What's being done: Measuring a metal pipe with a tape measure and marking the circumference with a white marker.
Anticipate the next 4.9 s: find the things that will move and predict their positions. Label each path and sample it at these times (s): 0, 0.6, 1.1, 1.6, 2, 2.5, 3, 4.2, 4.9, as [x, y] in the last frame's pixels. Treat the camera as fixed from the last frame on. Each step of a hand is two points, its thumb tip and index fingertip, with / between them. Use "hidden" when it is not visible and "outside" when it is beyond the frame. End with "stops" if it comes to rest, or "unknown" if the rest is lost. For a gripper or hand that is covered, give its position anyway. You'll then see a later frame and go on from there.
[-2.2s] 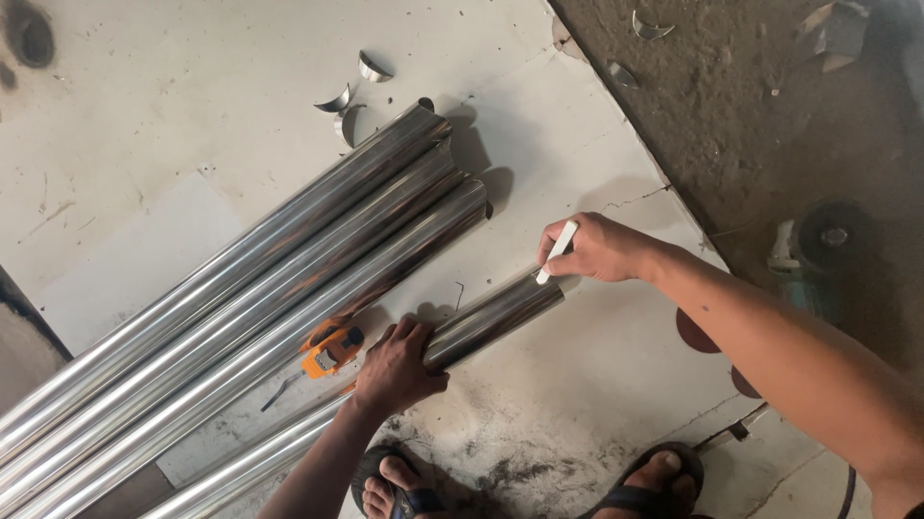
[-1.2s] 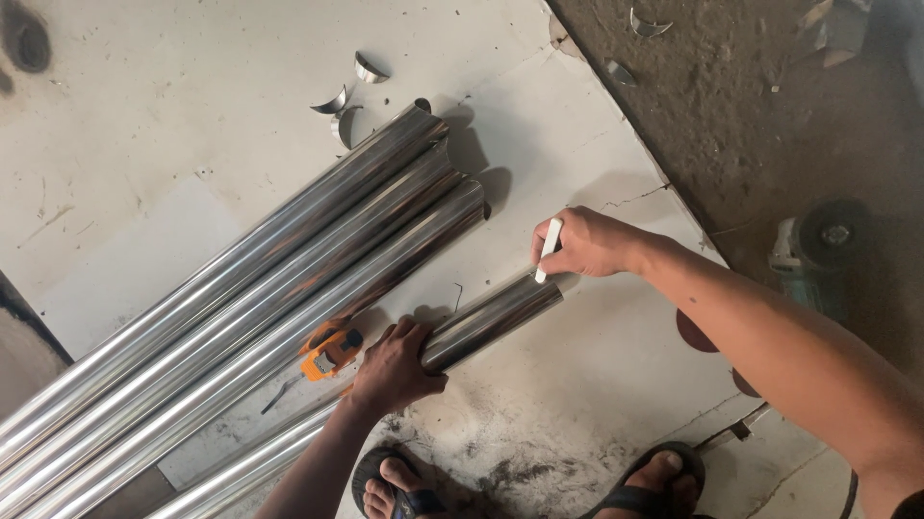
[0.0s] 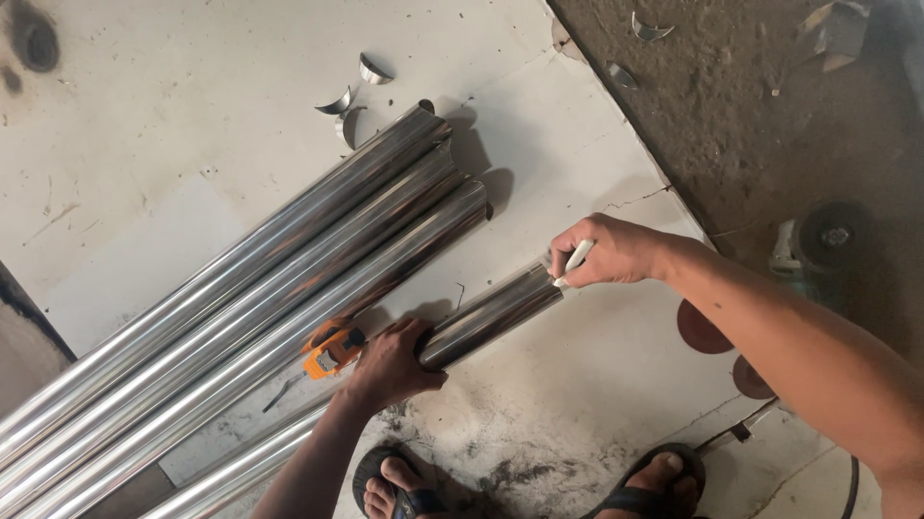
white marker: [576, 259] [574, 261] [580, 262] [576, 260] [571, 247] [554, 249] stops
right hand: [571, 280]/[560, 282] [571, 277]/[560, 281] [573, 278]/[562, 283] [569, 277]/[559, 280] [562, 267]/[554, 266] [548, 272]/[549, 275] [543, 275]/[547, 275] [551, 274]/[550, 276] [546, 282]/[547, 281]

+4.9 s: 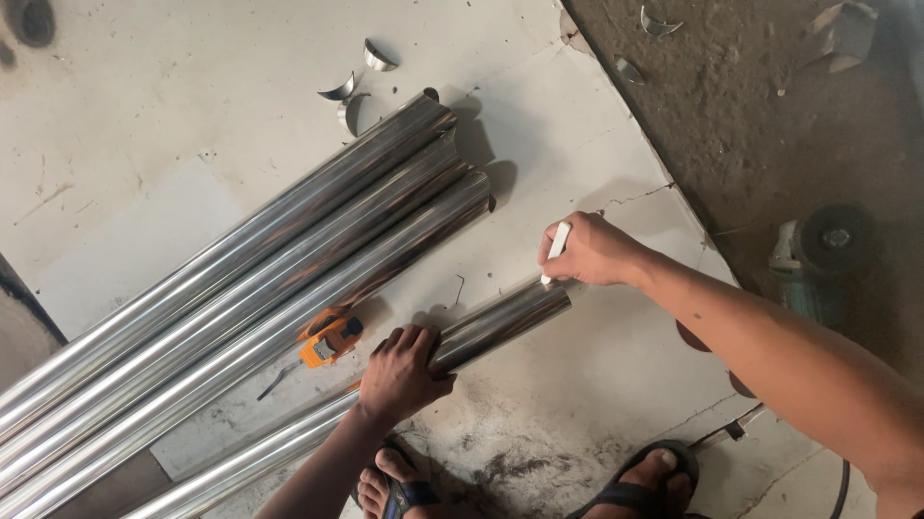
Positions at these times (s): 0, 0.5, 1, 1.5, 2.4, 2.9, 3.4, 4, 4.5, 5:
white marker: [556, 251] [558, 255] [560, 257] [564, 259] [570, 264] [568, 260] [574, 251] [607, 239] [626, 250] [635, 247]
left hand: [455, 380]/[435, 341] [452, 381]/[434, 340] [451, 383]/[434, 342] [450, 385]/[434, 340] [449, 385]/[435, 339] [448, 386]/[437, 341] [452, 381]/[437, 342] [459, 389]/[445, 344] [445, 376]/[440, 348] [432, 372]/[425, 331]
right hand: [549, 277]/[550, 277] [558, 278]/[554, 280] [562, 281]/[558, 282] [567, 284]/[559, 286] [575, 292]/[566, 290] [571, 284]/[560, 285] [559, 277]/[566, 274] [582, 258]/[590, 255] [605, 265]/[614, 266] [621, 262]/[622, 263]

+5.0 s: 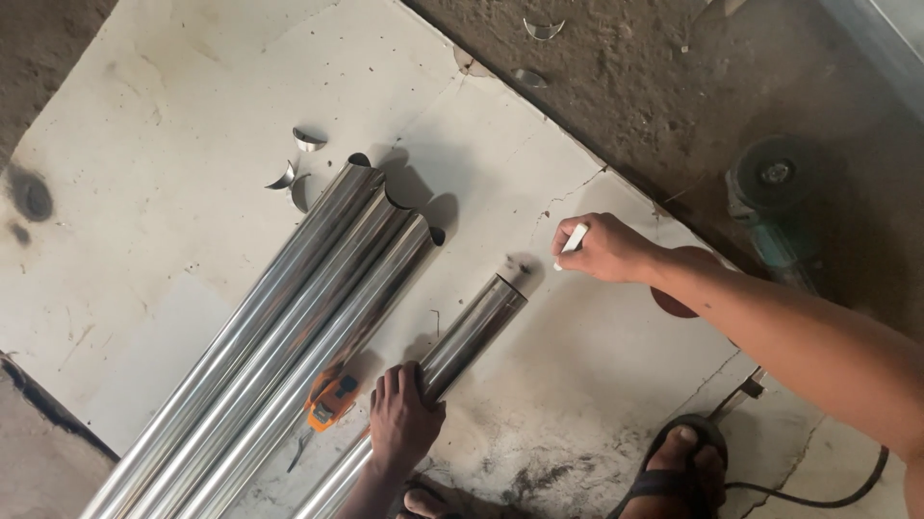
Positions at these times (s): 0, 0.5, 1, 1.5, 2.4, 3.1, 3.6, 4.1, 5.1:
white marker: [572, 244] [568, 252] [573, 260] [571, 260] [561, 249] [560, 247] [552, 251] [555, 252] [541, 315]
left hand: [432, 408]/[415, 371] [446, 396]/[403, 362] [431, 391]/[407, 364] [425, 390]/[410, 357] [415, 405]/[427, 385] [445, 423]/[426, 371] [456, 402]/[420, 376] [449, 405]/[420, 379] [437, 394]/[409, 370]
right hand: [563, 262]/[565, 262] [561, 269]/[562, 271] [569, 274]/[567, 279] [571, 274]/[567, 280] [542, 273]/[542, 264] [544, 269]/[543, 260] [533, 272]/[539, 265] [536, 274]/[539, 268] [522, 318]/[506, 287]

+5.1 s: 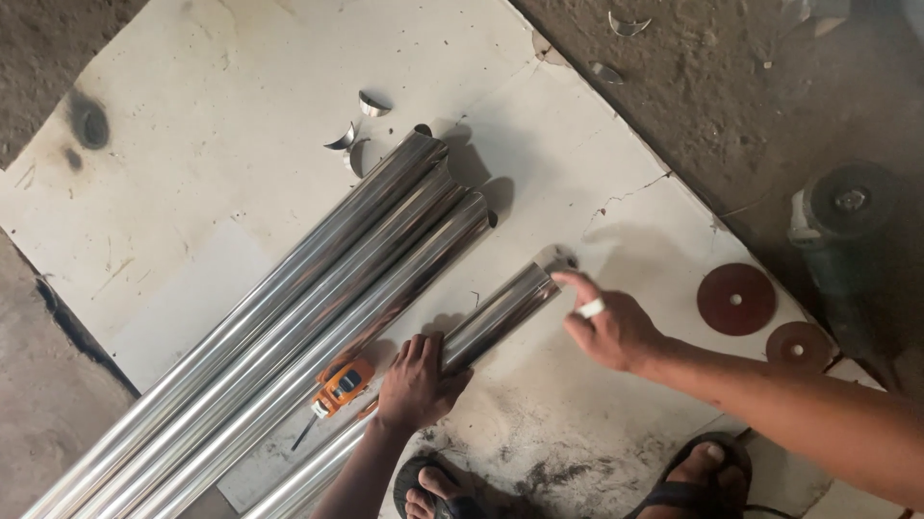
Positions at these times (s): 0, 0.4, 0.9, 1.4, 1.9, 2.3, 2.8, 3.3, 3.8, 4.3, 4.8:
white marker: [589, 308] [551, 348] [574, 371] [615, 294] [611, 340] [571, 339] [571, 349] [573, 330] [566, 333] [558, 321] [600, 289]
shiny metal pipe with straight-cut end: [462, 345] [462, 344] [464, 352] [486, 369] [487, 367] [486, 366] [489, 360] [481, 360] [480, 358] [482, 353] [464, 343]
left hand: [470, 374]/[444, 346] [469, 371]/[443, 339] [474, 376]/[444, 348] [486, 400]/[462, 357] [487, 400]/[464, 359] [479, 398]/[463, 364] [461, 401]/[466, 352] [486, 389]/[459, 359] [479, 379]/[459, 358] [479, 385]/[459, 357] [475, 373]/[449, 340]
right hand: [570, 309]/[556, 277] [553, 349]/[530, 292] [563, 363]/[548, 307] [601, 302]/[582, 248] [617, 335]/[563, 304] [594, 334]/[547, 300] [592, 347]/[538, 313] [587, 335]/[545, 285] [579, 337]/[540, 286] [573, 328]/[538, 278] [591, 299]/[574, 272]

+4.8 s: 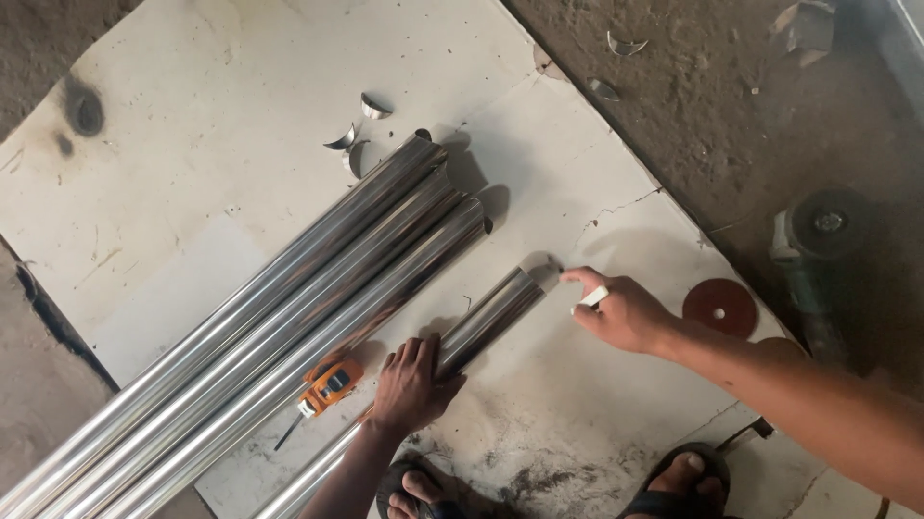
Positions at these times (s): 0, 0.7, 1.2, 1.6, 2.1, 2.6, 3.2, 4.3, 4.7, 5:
white marker: [591, 298] [588, 304] [588, 299] [589, 295] [587, 284] [578, 290] [578, 288] [597, 251] stops
left hand: [465, 378]/[439, 344] [474, 380]/[436, 346] [470, 385]/[443, 344] [469, 387]/[436, 345] [462, 372]/[440, 346] [463, 370]/[442, 331] [461, 368]/[442, 331] [450, 352]/[446, 318] [459, 363]/[445, 333] [467, 365]/[445, 333]
right hand: [581, 308]/[565, 281] [577, 313]/[554, 278] [578, 307]/[557, 273] [578, 303]/[562, 279] [569, 294]/[564, 294] [556, 294]/[560, 298] [552, 291]/[557, 294] [572, 257]/[576, 267] stops

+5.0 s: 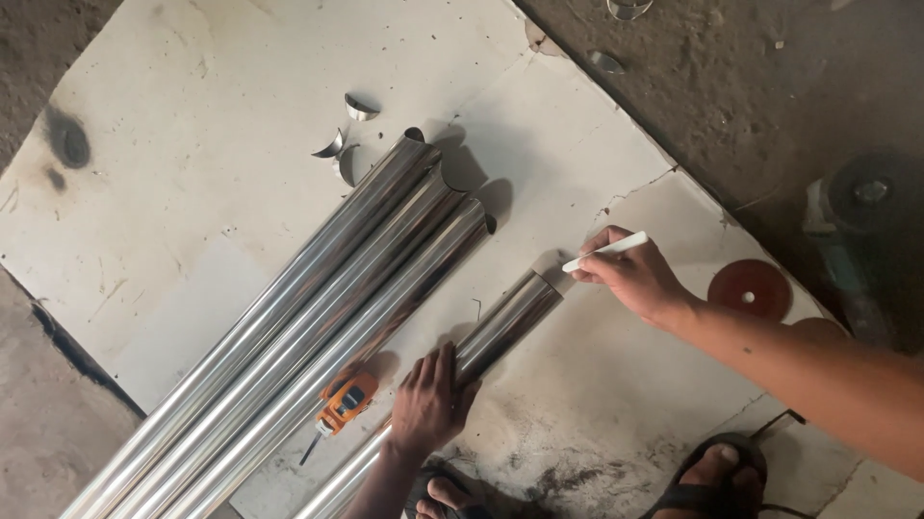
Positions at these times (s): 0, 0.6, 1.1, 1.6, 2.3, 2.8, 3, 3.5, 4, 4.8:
white marker: [606, 251] [676, 283] [678, 344] [658, 346] [570, 305] [568, 302] [566, 296] [553, 324] [505, 320] [582, 316]
right hand: [582, 261]/[587, 263] [651, 286]/[647, 293] [640, 351]/[642, 354] [632, 324]/[637, 329] [552, 290]/[556, 288] [550, 288]/[556, 287] [552, 283]/[552, 285] [535, 314]/[551, 281] [491, 330]/[529, 281] [557, 294]/[566, 283]

